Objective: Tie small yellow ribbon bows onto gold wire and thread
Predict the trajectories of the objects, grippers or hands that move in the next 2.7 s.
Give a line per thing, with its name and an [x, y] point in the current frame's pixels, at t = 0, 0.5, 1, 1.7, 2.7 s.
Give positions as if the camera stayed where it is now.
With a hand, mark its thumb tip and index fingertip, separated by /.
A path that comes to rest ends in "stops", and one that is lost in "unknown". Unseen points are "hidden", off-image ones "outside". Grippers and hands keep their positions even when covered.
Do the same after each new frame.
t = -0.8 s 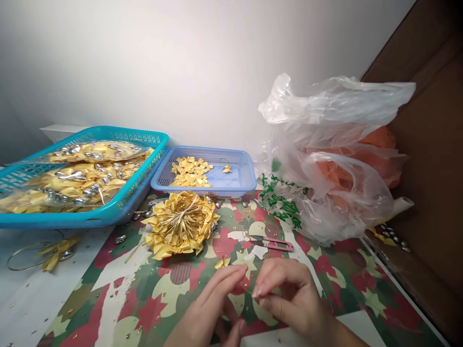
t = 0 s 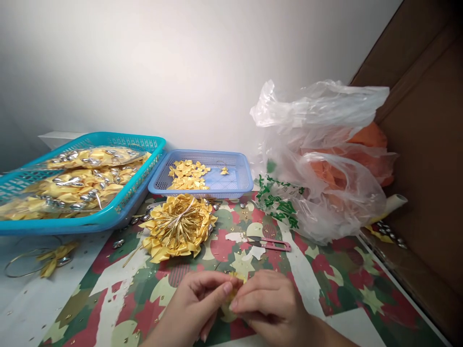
small yellow ribbon bow with gold thread: [231, 297] [236, 317] [232, 314] [225, 304] [231, 306]
left hand: [237, 281]/[240, 290] [242, 297]/[237, 314] [237, 291]/[234, 314] [233, 288]/[232, 291] [236, 291]/[240, 290]
right hand: [235, 311]/[222, 317] [238, 295]/[230, 285] [238, 297]/[236, 303] [238, 286]/[247, 295] [242, 281]/[246, 295]

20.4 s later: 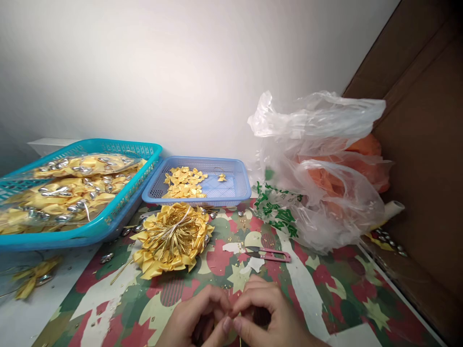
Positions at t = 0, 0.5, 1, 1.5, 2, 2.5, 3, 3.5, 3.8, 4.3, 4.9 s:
small yellow ribbon bow with gold thread: hidden hidden hidden [227, 328] [228, 323] [232, 320] [229, 321] [229, 312] [233, 307] [234, 309] [230, 315]
right hand: [233, 321]/[227, 323] [231, 325]/[233, 334] [236, 314]/[234, 321] [241, 301]/[241, 314] [241, 311]/[240, 321] [236, 310]/[231, 316] [236, 308]/[236, 308] [238, 298]/[244, 311] [237, 296]/[245, 311] [238, 303]/[245, 312] [236, 310]/[238, 314]

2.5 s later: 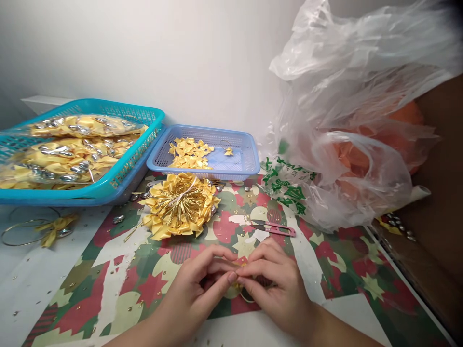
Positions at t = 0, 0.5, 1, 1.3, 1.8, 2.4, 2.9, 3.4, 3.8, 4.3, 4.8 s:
small yellow ribbon bow with gold thread: [237, 280] [233, 281] [233, 274] [237, 269] [238, 271] [234, 276] [232, 276] [234, 275] [235, 270] stops
left hand: [236, 271]/[236, 266] [234, 261]/[227, 259] [231, 258]/[223, 255] [229, 259]/[225, 257] [229, 261]/[227, 261] [229, 263]/[226, 262] [230, 262]/[226, 260] [225, 258]/[222, 256] [225, 260]/[223, 262] [225, 258]/[224, 262] [225, 260]/[226, 264]
right hand: [240, 272]/[236, 277] [240, 271]/[240, 271] [242, 263]/[248, 274] [242, 262]/[249, 274] [242, 266]/[249, 274] [240, 272]/[242, 276] [237, 276]/[238, 271] [244, 263]/[246, 263] [245, 260]/[247, 261] [245, 260]/[246, 262] [250, 260]/[244, 270]

